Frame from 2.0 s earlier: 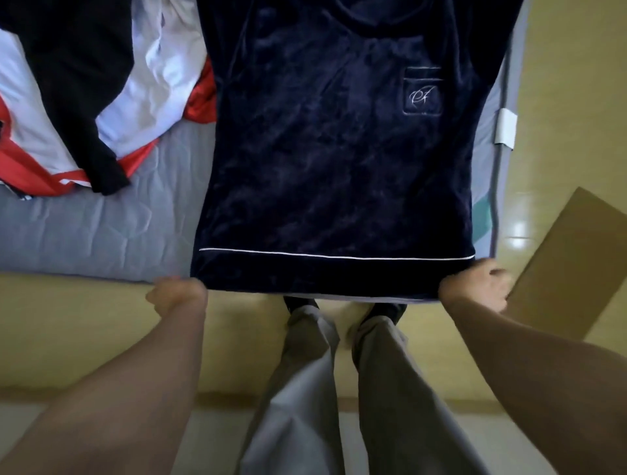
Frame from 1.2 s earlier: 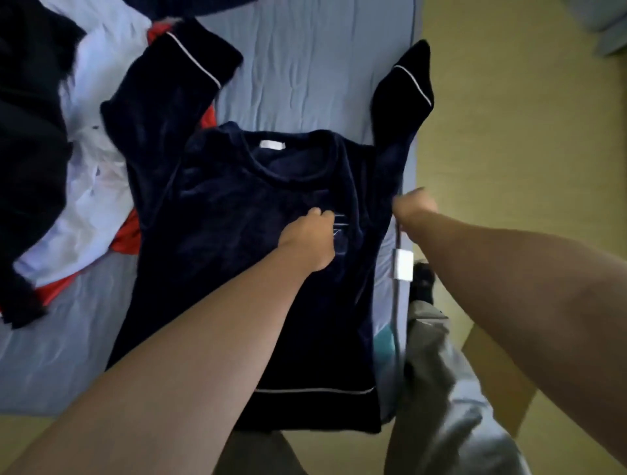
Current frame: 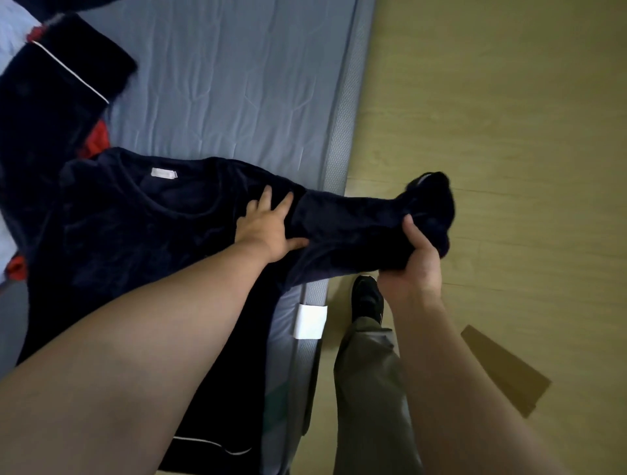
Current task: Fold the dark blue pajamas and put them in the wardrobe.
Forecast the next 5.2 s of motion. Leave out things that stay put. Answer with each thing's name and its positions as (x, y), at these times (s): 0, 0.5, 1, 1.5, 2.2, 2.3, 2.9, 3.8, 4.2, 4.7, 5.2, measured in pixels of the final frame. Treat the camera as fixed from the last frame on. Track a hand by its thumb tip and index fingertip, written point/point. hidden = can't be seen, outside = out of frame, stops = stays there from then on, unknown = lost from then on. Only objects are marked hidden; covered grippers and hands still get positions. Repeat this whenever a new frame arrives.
dark blue velvet pajama top: (157, 264) (145, 279) (105, 295) (148, 303) (134, 323) (126, 322) (112, 328) (128, 312) (141, 318) (148, 320) (139, 323)
left hand: (309, 240)/(289, 188) (342, 225)/(329, 232) (212, 183)/(246, 187) (88, 288)/(103, 299) (77, 330)/(58, 323) (74, 321)/(48, 305) (78, 298)/(81, 287) (26, 250)/(39, 239) (89, 284)/(93, 275) (111, 306)/(115, 300) (116, 326)/(122, 308)
right hand: (398, 216)/(393, 213) (450, 230)/(425, 213) (234, 265)/(238, 252) (185, 345)/(143, 312) (136, 295)/(134, 279) (105, 262)/(104, 255) outside (124, 239)/(123, 234) (186, 322)/(179, 322) (213, 335)/(225, 336) (215, 328)/(234, 322)

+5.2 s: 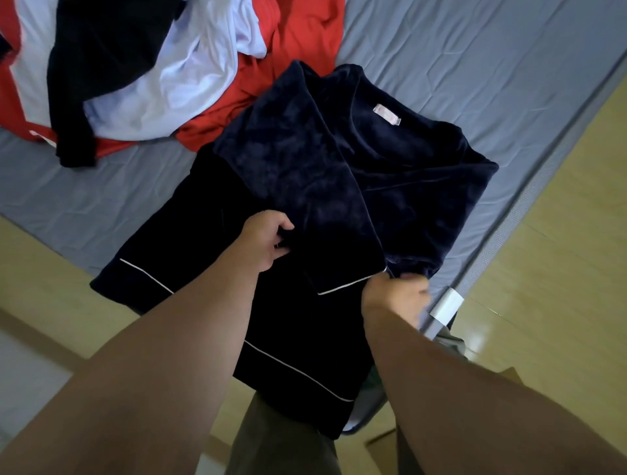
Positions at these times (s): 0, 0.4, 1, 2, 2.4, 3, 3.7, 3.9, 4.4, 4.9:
dark blue velvet pajama top: (309, 240) (317, 237) (319, 240) (312, 237) (319, 235) (310, 225) (334, 197) (299, 243) (268, 273) (273, 276)
left hand: (288, 232)/(289, 218) (299, 208)/(298, 203) (289, 221)/(272, 225) (224, 202)/(192, 199) (306, 73)/(286, 59) (281, 50)/(280, 45) outside (213, 58)/(209, 73) (158, 272)/(169, 262) (179, 262)/(172, 232)
right hand: (389, 276)/(405, 279) (360, 161)/(374, 143) (377, 270)/(384, 258) (364, 269)/(375, 254) (453, 164)/(477, 156) (468, 161)/(471, 158) (545, 116)/(547, 94) (437, 248)/(451, 214) (337, 385)/(331, 359) (307, 332)/(322, 323)

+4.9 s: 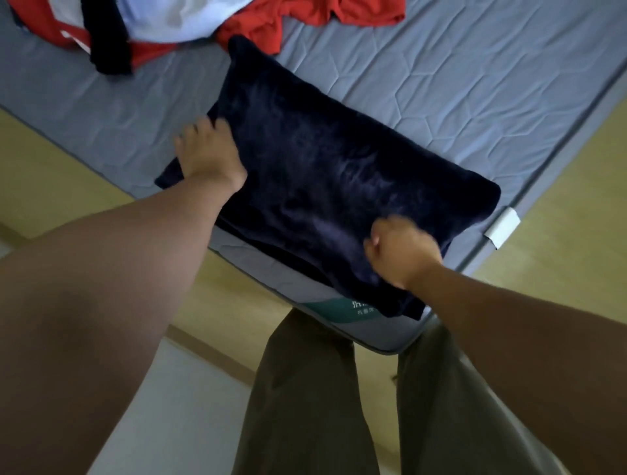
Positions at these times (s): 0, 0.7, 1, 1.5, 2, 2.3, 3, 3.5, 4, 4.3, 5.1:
dark blue velvet pajama top: (328, 186) (357, 196) (351, 155) (353, 151) (347, 208) (339, 223) (341, 218) (343, 224) (368, 90) (364, 189) (380, 178)
left hand: (230, 172)/(222, 139) (259, 127)/(265, 115) (264, 82)/(270, 75) (257, 83)/(257, 61) (236, 254)/(245, 229) (256, 236)/(254, 234) (250, 225)/(259, 181) (254, 222)/(260, 196) (222, 140)/(228, 104) (278, 245)/(279, 211) (379, 182)/(369, 183)
right hand: (364, 242)/(378, 236) (458, 195)/(451, 184) (449, 107)/(451, 103) (470, 94)/(465, 79) (461, 278)/(444, 234) (424, 262)/(421, 253) (424, 241)/(416, 201) (416, 247)/(414, 206) (516, 99)/(527, 69) (459, 221)/(464, 202) (487, 175)/(472, 172)

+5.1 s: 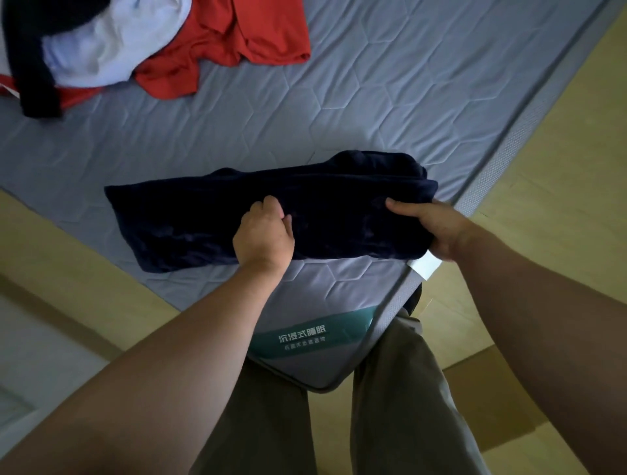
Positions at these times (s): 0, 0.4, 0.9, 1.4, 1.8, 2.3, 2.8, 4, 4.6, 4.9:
dark blue velvet pajama top: (284, 211) (318, 210) (313, 211) (232, 213) (215, 215) (204, 228) (254, 219) hidden hidden hidden
left hand: (286, 215)/(275, 215) (304, 211)/(306, 225) (302, 210)/(311, 209) (231, 178)/(247, 183) (180, 221)/(197, 227) (161, 230)/(205, 228) (216, 208)/(223, 223) unknown
right hand: (384, 207)/(384, 201) (393, 205)/(405, 183) (313, 222)/(364, 217) (218, 234)/(244, 231) (133, 243)/(147, 228) (161, 249)/(171, 261) (227, 244)/(249, 271) unknown

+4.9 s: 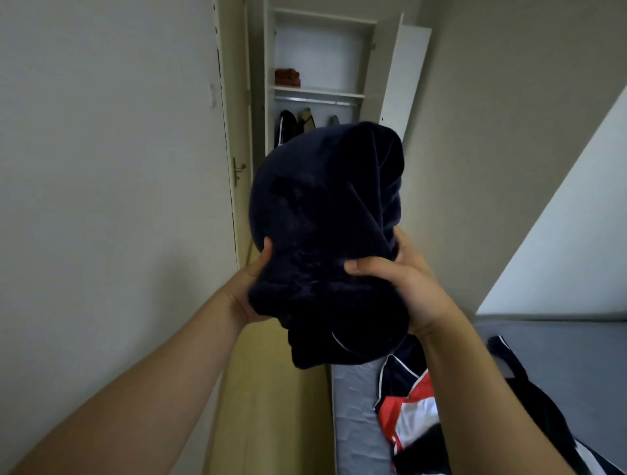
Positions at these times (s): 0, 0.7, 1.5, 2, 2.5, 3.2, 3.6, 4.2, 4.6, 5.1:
dark blue velvet pajama top: (328, 240) (332, 153) (321, 111) (327, 95) (321, 79) (322, 64) (312, 71) (312, 75) (316, 70) (319, 66)
left hand: (275, 240)/(316, 254) (319, 143)/(313, 149) (317, 111)/(315, 113) (322, 97)/(319, 94) (315, 82)/(312, 79) (315, 61)/(315, 62) (306, 68)/(307, 68) (306, 71)/(303, 69) (316, 66)/(314, 64) (337, 69)/(338, 70)
right hand: (345, 270)/(354, 226) (344, 160)/(345, 161) (326, 121)/(333, 117) (331, 97)/(338, 96) (327, 83)/(333, 78) (327, 63)/(331, 60) (317, 68)/(318, 66) (317, 74)/(317, 73) (325, 68)/(323, 73) (345, 68)/(346, 69)

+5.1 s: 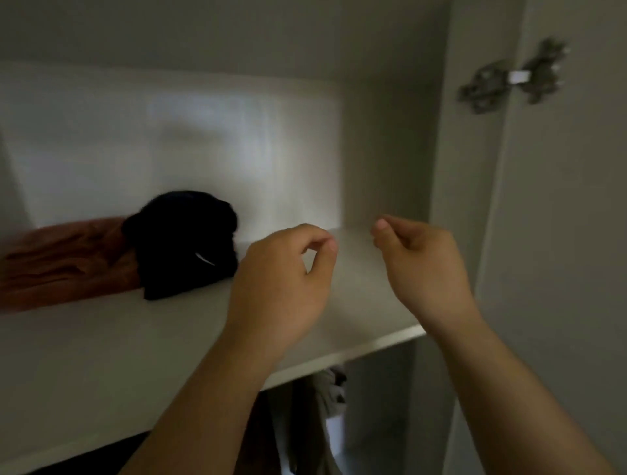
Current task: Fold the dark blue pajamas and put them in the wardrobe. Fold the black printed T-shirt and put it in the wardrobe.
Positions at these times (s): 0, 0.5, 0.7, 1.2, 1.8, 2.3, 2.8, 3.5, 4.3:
left hand: (331, 238)/(337, 237) outside unknown

